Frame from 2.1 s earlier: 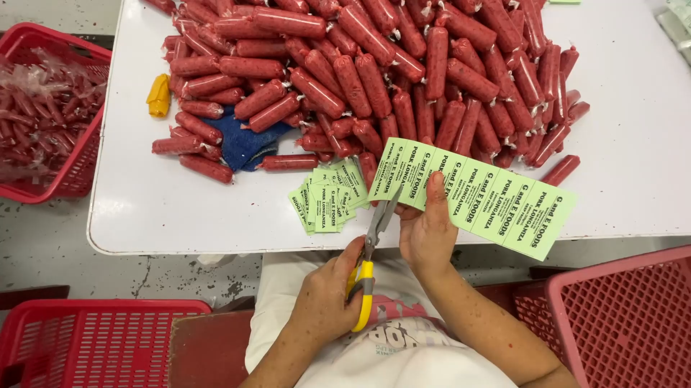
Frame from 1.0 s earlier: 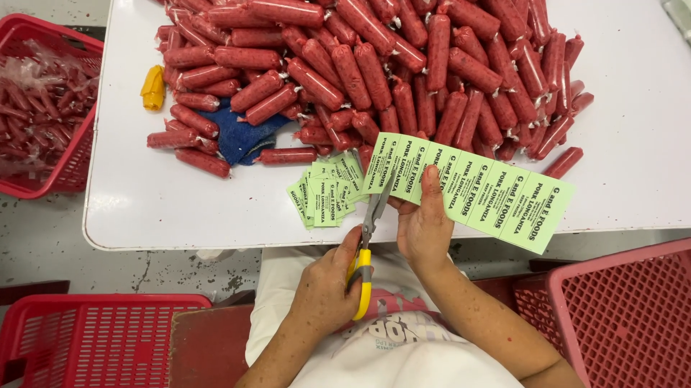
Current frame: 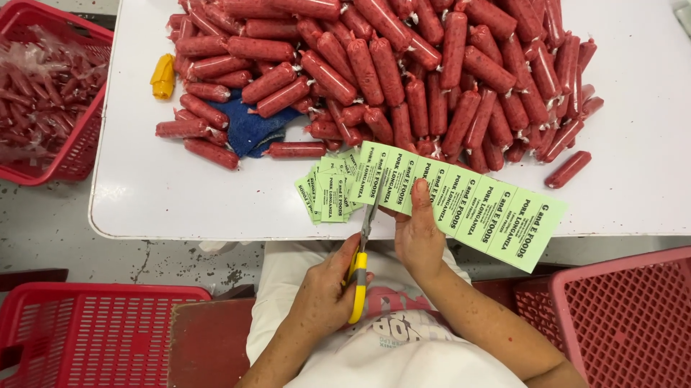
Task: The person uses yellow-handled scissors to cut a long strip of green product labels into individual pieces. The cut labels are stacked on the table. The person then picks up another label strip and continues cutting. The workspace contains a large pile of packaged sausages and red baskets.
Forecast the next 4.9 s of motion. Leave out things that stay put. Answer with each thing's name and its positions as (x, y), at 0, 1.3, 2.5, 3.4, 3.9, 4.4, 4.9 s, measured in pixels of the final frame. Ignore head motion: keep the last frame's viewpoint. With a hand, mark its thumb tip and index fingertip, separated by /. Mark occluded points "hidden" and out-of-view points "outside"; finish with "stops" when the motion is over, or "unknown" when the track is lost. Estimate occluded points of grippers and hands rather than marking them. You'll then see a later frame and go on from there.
yellow-handled scissors: (363, 245) (349, 243) (296, 230) (321, 187) (340, 182) (381, 249) (384, 231)
green label strip: (458, 204) (399, 207) (430, 380) (422, 180) (405, 190) (470, 144) (457, 160)
left hand: (367, 277)/(359, 234) (361, 275)/(352, 237) (322, 262)/(306, 225) (378, 223)/(335, 173) (381, 213)/(346, 160) (371, 288)/(377, 234) (384, 265)/(381, 216)
right hand: (404, 207)/(421, 191) (374, 229)/(376, 200) (424, 358)/(321, 331) (382, 222)/(381, 193) (399, 224)/(416, 187) (481, 140)/(456, 111) (461, 156)/(428, 130)

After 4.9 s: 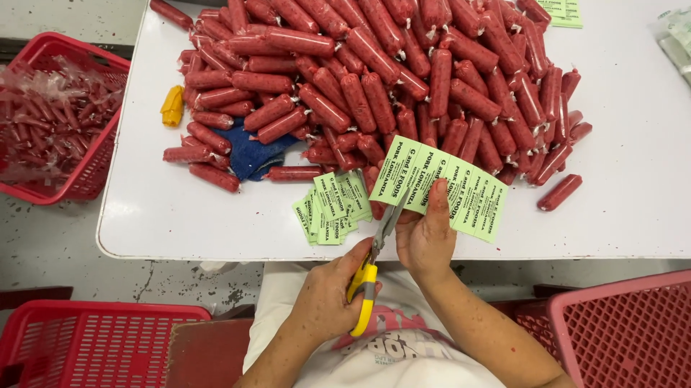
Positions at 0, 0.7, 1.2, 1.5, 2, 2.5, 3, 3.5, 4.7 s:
yellow-handled scissors: (374, 254) (369, 256) (358, 263) (354, 262) (346, 258) (336, 251) (334, 218) (372, 280) (378, 260)
green label strip: (439, 188) (425, 192) (405, 208) (397, 211) (382, 218) (419, 218) (411, 245) (479, 182) (443, 204)
left hand: (373, 288)/(370, 240) (376, 291)/(368, 246) (368, 298)/(360, 257) (364, 297)/(358, 257) (358, 288)/(353, 253) (357, 293)/(342, 248) (355, 249)/(333, 207) (354, 319)/(368, 266) (381, 295)/(377, 254)
right hand: (442, 184)/(413, 159) (426, 188)/(408, 156) (397, 211)/(390, 184) (391, 208)/(366, 198) (367, 248)/(374, 214) (397, 213)/(378, 188) (397, 257)/(382, 211) (475, 179)/(455, 148) (436, 198)/(429, 174)

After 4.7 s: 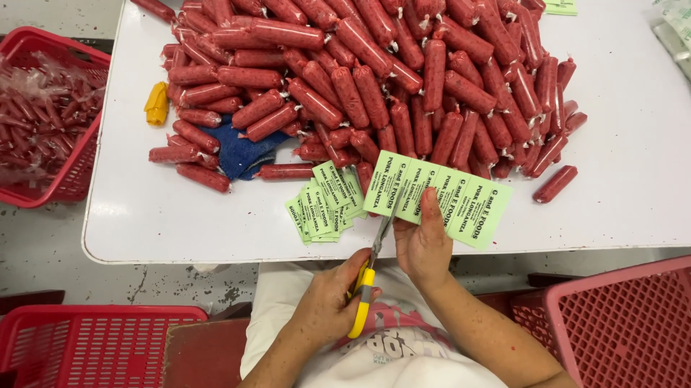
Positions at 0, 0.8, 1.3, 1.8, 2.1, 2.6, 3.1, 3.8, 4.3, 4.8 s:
yellow-handled scissors: (373, 258) (357, 262) (348, 261) (341, 264) (329, 225) (323, 217) (363, 266) (369, 256) stops
green label strip: (437, 199) (398, 209) (381, 213) (406, 213) (407, 242) (394, 216) (433, 179) (423, 189) (424, 190) (417, 192)
left hand: (377, 294)/(371, 252) (366, 297)/(356, 258) (359, 293)/(351, 259) (354, 298)/(346, 262) (360, 263)/(331, 215) (349, 249)/(326, 206) (356, 302)/(359, 251) (360, 292)/(363, 239) (357, 293)/(366, 239) (353, 294)/(362, 246)
right hand: (430, 194)/(422, 169) (394, 206)/(372, 196) (375, 209)/(362, 202) (387, 205)/(366, 188) (385, 233)/(364, 200) (391, 231)/(402, 204) (441, 182)/(432, 154) (428, 191)/(405, 165) (428, 192)/(401, 167) (419, 196)/(409, 174)

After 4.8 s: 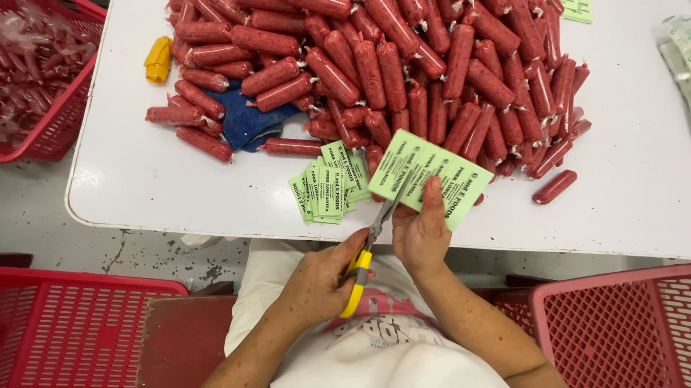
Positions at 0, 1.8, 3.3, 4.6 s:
yellow-handled scissors: (369, 242) (353, 200) (374, 242) (341, 249)
green label strip: (430, 179) (388, 222) (425, 168) (352, 200)
left hand: (353, 277)/(367, 229) (360, 232)/(349, 182) (369, 280)/(369, 233) (349, 281)/(345, 244)
right hand: (433, 183)/(423, 160) (395, 238)/(381, 198) (445, 174)/(414, 153) (367, 201)/(365, 223)

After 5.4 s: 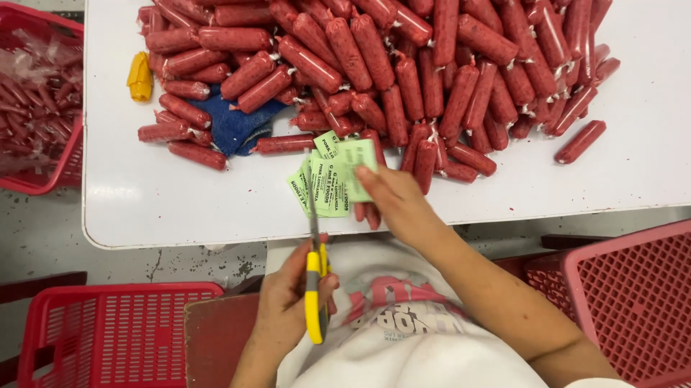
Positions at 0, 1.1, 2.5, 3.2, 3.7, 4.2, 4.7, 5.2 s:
yellow-handled scissors: (315, 246) (188, 192) (149, 182) stops
bunch of cut green labels: (322, 181) (297, 187) (334, 185) (338, 173) (329, 172) (320, 189) (323, 194) (307, 217)
left hand: (335, 279)/(327, 236) (204, 216)/(160, 197) (343, 204)/(303, 166) (338, 204)/(329, 171) (339, 205)/(310, 171) (305, 256)/(310, 267) (319, 210)/(308, 185) (288, 241)/(294, 228)
right hand: (359, 172)/(356, 178) (312, 159)/(300, 117) (365, 230)/(356, 197) (365, 210)/(343, 177) (372, 214)/(340, 173) (374, 190)/(336, 156) (355, 192)/(329, 166) (344, 207)/(308, 186)

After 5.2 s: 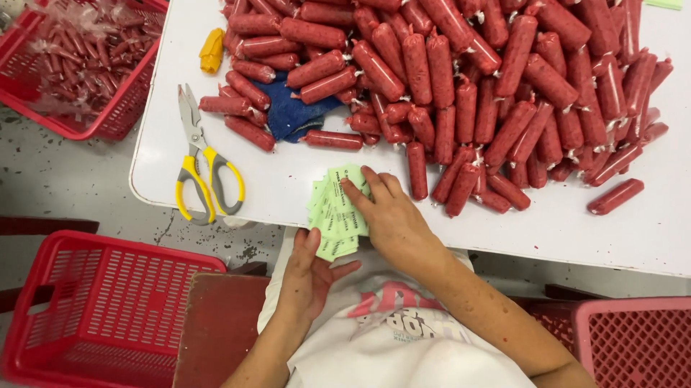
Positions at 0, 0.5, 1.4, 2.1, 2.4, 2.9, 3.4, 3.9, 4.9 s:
bunch of cut green labels: (338, 211) (309, 218) (300, 242) (326, 222) (350, 212) (349, 190) (352, 187) (362, 190) (341, 186)
left hand: (315, 230)/(320, 219) (316, 222)/(315, 220) (306, 239)/(294, 228) (327, 237)/(310, 214) (357, 214)/(341, 189) (347, 193)/(335, 154) (359, 196)/(352, 165) (361, 194)/(360, 176) (343, 201)/(326, 146)
right hand: (374, 209)/(345, 182) (350, 217)/(323, 198) (321, 224)/(302, 201) (356, 211)/(350, 190) (360, 210)/(355, 180) (372, 177)/(379, 138) (365, 161)/(371, 132) (364, 173)/(365, 146) (342, 189)/(347, 149)

